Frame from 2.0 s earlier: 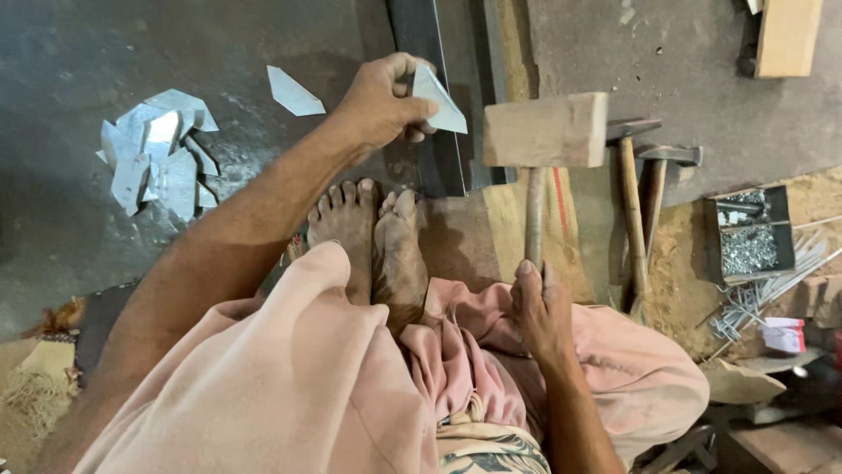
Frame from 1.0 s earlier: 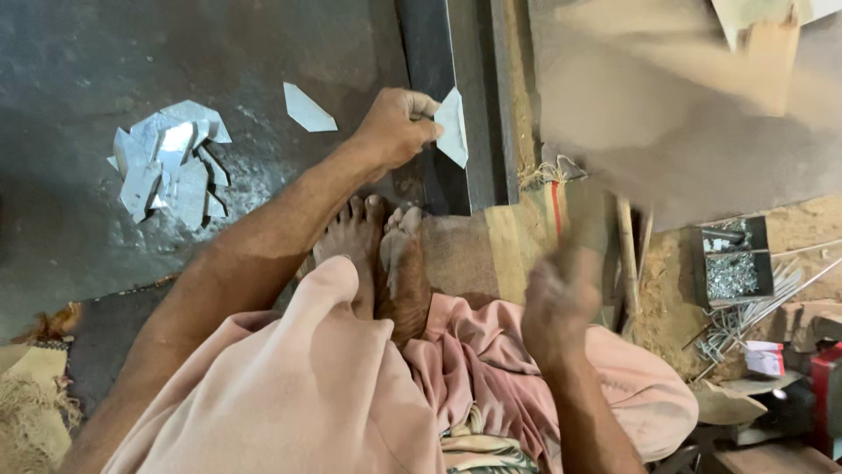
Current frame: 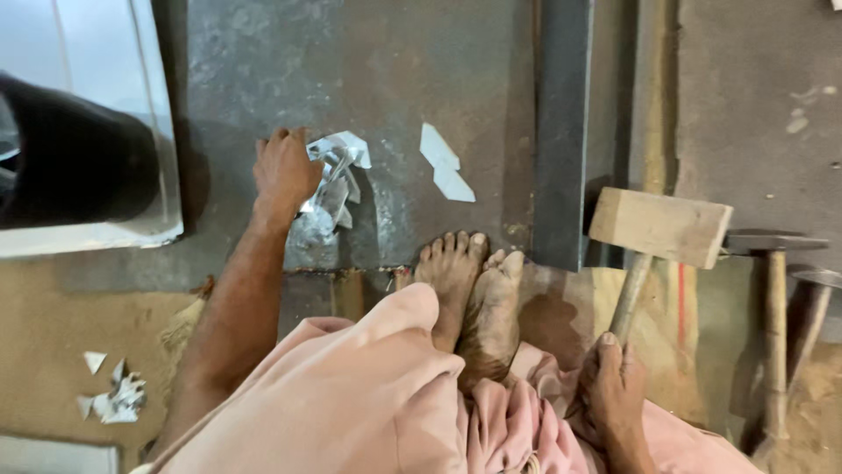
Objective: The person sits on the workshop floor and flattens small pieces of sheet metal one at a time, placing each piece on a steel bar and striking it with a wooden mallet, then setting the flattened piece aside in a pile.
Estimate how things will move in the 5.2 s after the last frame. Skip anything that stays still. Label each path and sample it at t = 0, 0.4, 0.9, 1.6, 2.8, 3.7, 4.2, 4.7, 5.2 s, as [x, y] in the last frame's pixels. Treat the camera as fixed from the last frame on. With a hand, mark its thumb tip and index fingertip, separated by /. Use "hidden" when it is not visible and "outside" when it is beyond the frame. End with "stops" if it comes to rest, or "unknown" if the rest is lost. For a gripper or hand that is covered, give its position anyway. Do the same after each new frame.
wooden mallet: [659, 226] [655, 223] [658, 223] [779, 211] [724, 170] [655, 227] [657, 222] outside [731, 157]
trapezoid sheet metal piece: hidden [294, 158] [379, 131] [571, 174] [576, 176] [436, 171] stops
trapezoid sheet metal piece: hidden hidden hidden hidden hidden [304, 149] [566, 158] [578, 175] [580, 172]
left hand: [313, 164]/[303, 133] [301, 164]/[293, 136] [368, 144]/[372, 136] [563, 172]/[570, 159] [562, 172]/[565, 160] [306, 159]/[305, 139] [550, 166]/[564, 142] [567, 177]/[570, 162] [574, 170]/[577, 157]
right hand: [606, 336]/[599, 368] [602, 329]/[595, 354] [606, 332]/[596, 354] [676, 361]/[658, 373] [658, 337]/[662, 343] [600, 341]/[587, 369] [616, 346]/[607, 376] [689, 354]/[693, 345] [664, 326]/[679, 323]

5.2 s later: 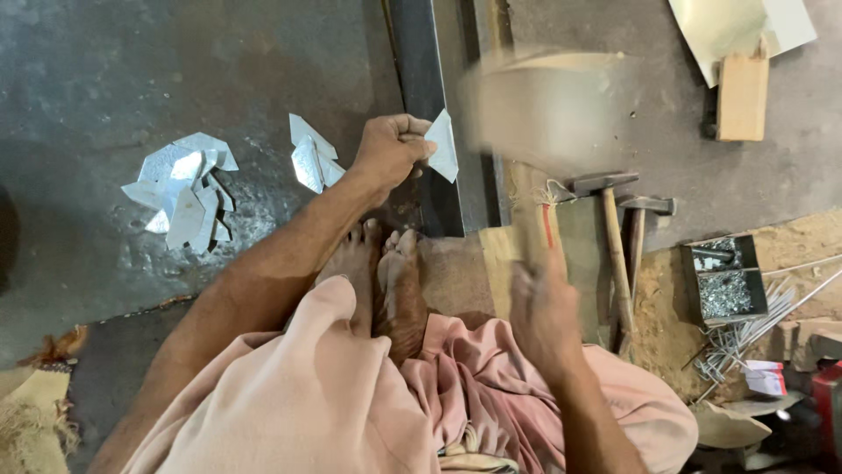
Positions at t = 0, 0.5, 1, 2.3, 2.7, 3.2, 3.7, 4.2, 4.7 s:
wooden mallet: [546, 112] [555, 102] [522, 180] [508, 172] [547, 157] [545, 111] [717, 138] [517, 172] [511, 167]
trapezoid sheet metal piece: [442, 146] [441, 148] [340, 159] [305, 166] [305, 166] [305, 166] [305, 166] hidden hidden
marked sheet metal piece: hidden hidden hidden [253, 146] [444, 155] [449, 152] [447, 152] [297, 160] [297, 160]
left hand: [435, 144]/[435, 132] [432, 144]/[434, 131] [327, 149]/[322, 128] [257, 164]/[247, 176] [436, 152]/[437, 137] [437, 152]/[437, 142] [438, 153]/[440, 145] [237, 144]/[218, 119] [189, 186]/[165, 165]
right hand: [529, 263]/[541, 257] [538, 266]/[546, 264] [501, 289]/[500, 305] [492, 284]/[491, 287] [529, 288]/[524, 304] [533, 282]/[546, 285] [571, 298]/[569, 289] [496, 280]/[494, 295] [487, 273]/[489, 284]

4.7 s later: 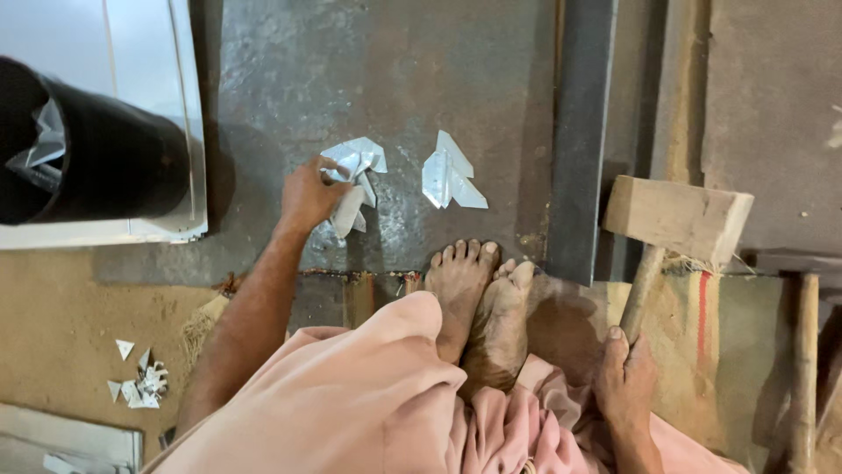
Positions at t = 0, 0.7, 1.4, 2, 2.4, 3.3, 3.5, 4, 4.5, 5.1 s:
wooden mallet: [676, 220] [674, 213] [676, 214] [669, 213] [780, 217] outside [729, 202] [685, 224] [691, 224] [683, 219]
marked sheet metal piece: [337, 175] [324, 167] [331, 151] [548, 134] [595, 189] [600, 194] [597, 194] [442, 179] stops
trapezoid sheet metal piece: hidden hidden hidden [346, 134] [346, 134] [346, 134] [346, 134] [346, 134] [347, 113] [484, 149]
left hand: [351, 187]/[337, 167] [331, 159]/[320, 142] [315, 151]/[314, 142] [518, 164]/[535, 143] [588, 190]/[595, 184] [592, 192]/[594, 191] [589, 193]/[594, 187] [349, 159]/[340, 140] [365, 126]/[336, 105] [479, 147]/[485, 139]
right hand: [616, 333]/[615, 345] [619, 332]/[610, 342] [619, 331]/[610, 343] [629, 344]/[628, 351] [694, 388]/[683, 399] [733, 380]/[731, 383] [669, 368]/[682, 360] [624, 337]/[630, 341] [622, 338]/[624, 341] [629, 342]/[640, 332]

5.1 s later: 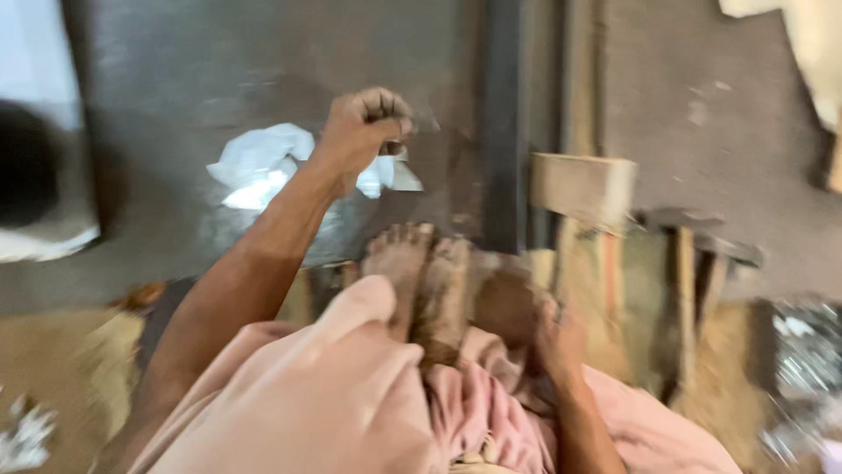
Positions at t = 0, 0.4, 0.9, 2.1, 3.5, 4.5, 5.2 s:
wooden mallet: [583, 188] [584, 188] [721, 180] [580, 200] [634, 184] outside [587, 195]
trapezoid sheet metal piece: [405, 128] [509, 168] [513, 174] [388, 161] [375, 157] [375, 157] hidden
trapezoid sheet metal piece: hidden hidden hidden hidden [514, 172] [514, 171] [372, 160]
left hand: [401, 126]/[406, 118] [499, 172]/[505, 161] [504, 175]/[509, 168] [374, 158]/[371, 135] [509, 174]/[512, 156] [507, 169]/[510, 154] [238, 141]/[233, 117]
right hand: [549, 301]/[557, 292] [554, 306]/[550, 326] [586, 314]/[591, 311] [551, 313]/[556, 312] [586, 320]/[582, 338] [656, 334]/[644, 329] [549, 298]/[554, 302]

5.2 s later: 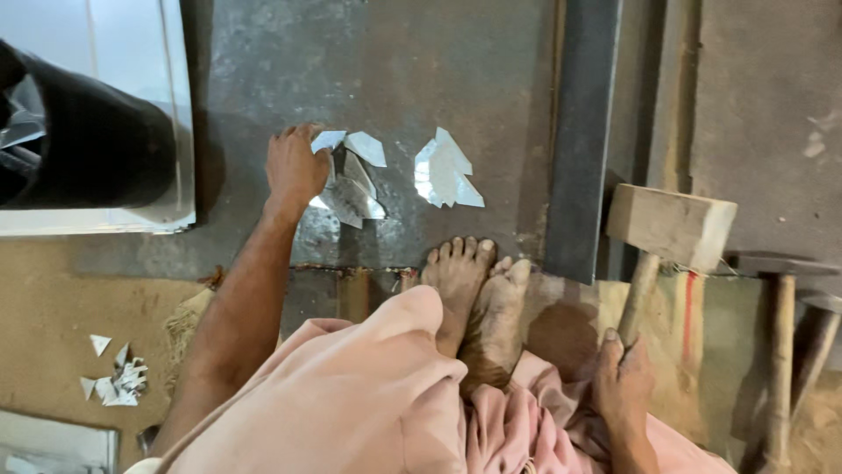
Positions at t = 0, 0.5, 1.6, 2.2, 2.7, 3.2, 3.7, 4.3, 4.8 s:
wooden mallet: [670, 228] [666, 225] outside outside [780, 224] [683, 217] [669, 214] outside outside
trapezoid sheet metal piece: [325, 142] [326, 142] [588, 196] [592, 197] [560, 198] [448, 189] stops
trapezoid sheet metal piece: [366, 147] [366, 147] [366, 147] [366, 147] [366, 147] [364, 146] [400, 133] [594, 200] [597, 203]
left hand: [324, 148]/[322, 126] [334, 149]/[316, 119] [579, 198]/[579, 187] [584, 198]/[584, 187] [548, 192]/[550, 178] [345, 157]/[353, 132] [394, 141]/[392, 126] [581, 201]/[586, 200] [584, 201]/[588, 198]
right hand: [614, 334]/[619, 338] [611, 331]/[617, 340] [731, 401]/[707, 400] [673, 365]/[686, 349] [677, 372]/[669, 380] [620, 326]/[612, 346] [618, 326]/[618, 332] [725, 402]/[712, 400] [672, 380]/[673, 378]

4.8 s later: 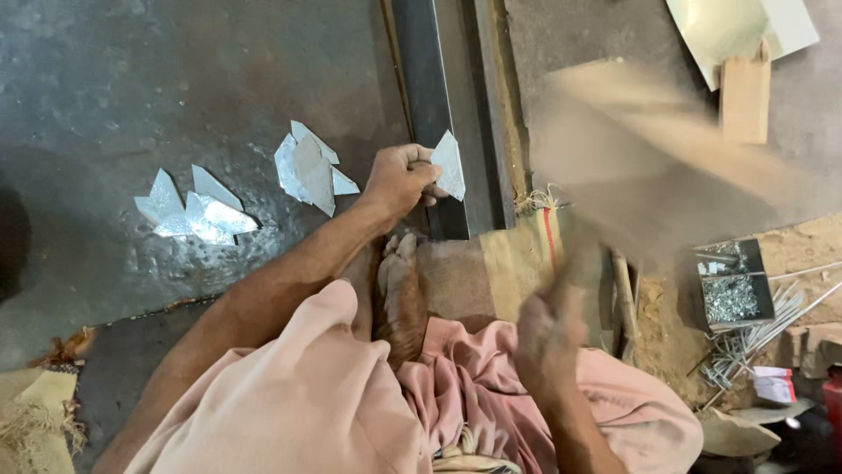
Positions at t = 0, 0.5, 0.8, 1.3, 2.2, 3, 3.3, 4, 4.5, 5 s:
wooden mallet: [658, 158] [513, 151] [515, 167] [514, 165] [551, 150] [543, 130] [735, 166] [515, 175] [513, 175] [506, 171]
trapezoid sheet metal piece: [449, 166] [444, 166] [330, 166] [330, 166] [330, 166] [330, 166] [330, 166] hidden hidden hidden
trapezoid sheet metal piece: hidden hidden hidden [207, 197] [444, 158] [449, 162] [449, 162] [298, 169] [298, 169] hidden
trapezoid sheet metal piece: hidden hidden hidden hidden [211, 189] [211, 189] [211, 189] [211, 189] [218, 211] [276, 171]
left hand: [438, 166]/[441, 163] [433, 169]/[436, 165] [261, 168]/[247, 138] [207, 223]/[209, 202] [439, 160]/[442, 158] [445, 165]/[444, 162] [444, 165]/[446, 161] [204, 198]/[204, 165] [221, 231]/[228, 197] [282, 176]/[264, 184]
right hand: [535, 296]/[537, 295] [518, 287]/[532, 288] [499, 275]/[504, 279] [492, 269]/[498, 279] [530, 280]/[525, 298] [530, 284]/[545, 278] [569, 296]/[571, 289] [497, 281]/[500, 286] [494, 281]/[499, 283] [495, 284]/[502, 276]

